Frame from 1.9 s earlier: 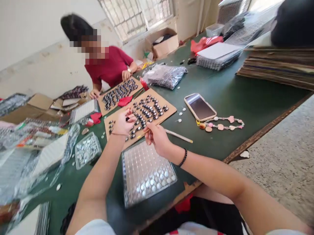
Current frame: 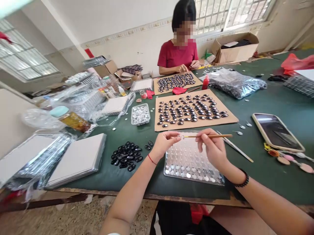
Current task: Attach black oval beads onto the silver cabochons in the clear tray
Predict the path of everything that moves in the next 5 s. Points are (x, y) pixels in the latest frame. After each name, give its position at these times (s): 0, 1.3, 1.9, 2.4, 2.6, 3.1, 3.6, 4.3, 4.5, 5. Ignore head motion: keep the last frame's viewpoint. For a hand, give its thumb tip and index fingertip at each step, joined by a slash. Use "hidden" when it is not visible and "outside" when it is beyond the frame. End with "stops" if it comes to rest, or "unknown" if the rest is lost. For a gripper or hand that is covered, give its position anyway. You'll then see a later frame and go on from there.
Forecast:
wooden picker stick: (208, 136) (208, 131) (208, 133) (207, 132) (208, 131) (202, 134) (201, 144) (199, 146) (197, 146) (198, 131)
black oval bead: hidden (179, 145) (179, 159) (184, 159) (182, 144) (178, 139) (180, 140) (180, 140) (179, 142) (181, 139)
small silver cabochon: (183, 138) (186, 133) (185, 136) (186, 136) (186, 134) (184, 130) (184, 139) (182, 140) (181, 141) (185, 139)
left hand: (181, 138)/(179, 134) (183, 141)/(181, 133) (188, 145)/(188, 140) (185, 162)/(183, 159) (186, 149)/(188, 147) (183, 139)/(186, 139) (187, 144)/(186, 139) (185, 143)/(186, 137) (183, 143)/(185, 138) (186, 139)/(186, 139)
right hand: (203, 134)/(198, 135) (202, 130)/(198, 133) (203, 132)/(198, 134) (202, 131)/(198, 134) (202, 131)/(199, 134) (198, 134)/(194, 135) (195, 143)/(192, 143) (192, 144)/(190, 145) (191, 145)/(189, 147) (202, 124)/(198, 129)

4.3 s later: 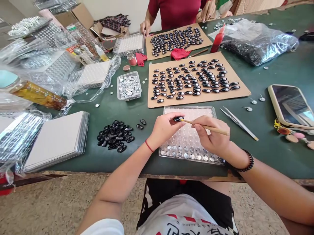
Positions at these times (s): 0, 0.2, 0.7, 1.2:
wooden picker stick: (205, 127) (200, 126) (204, 107) (210, 104)
black oval bead: (178, 119) (176, 120) (179, 118) (174, 113)
left hand: (184, 122)/(185, 115) (181, 122)/(183, 116) (186, 117)/(185, 117) (178, 108)/(176, 106)
right hand: (195, 125)/(192, 125) (192, 126)/(190, 128) (212, 96)/(204, 104) (214, 96)/(208, 105)

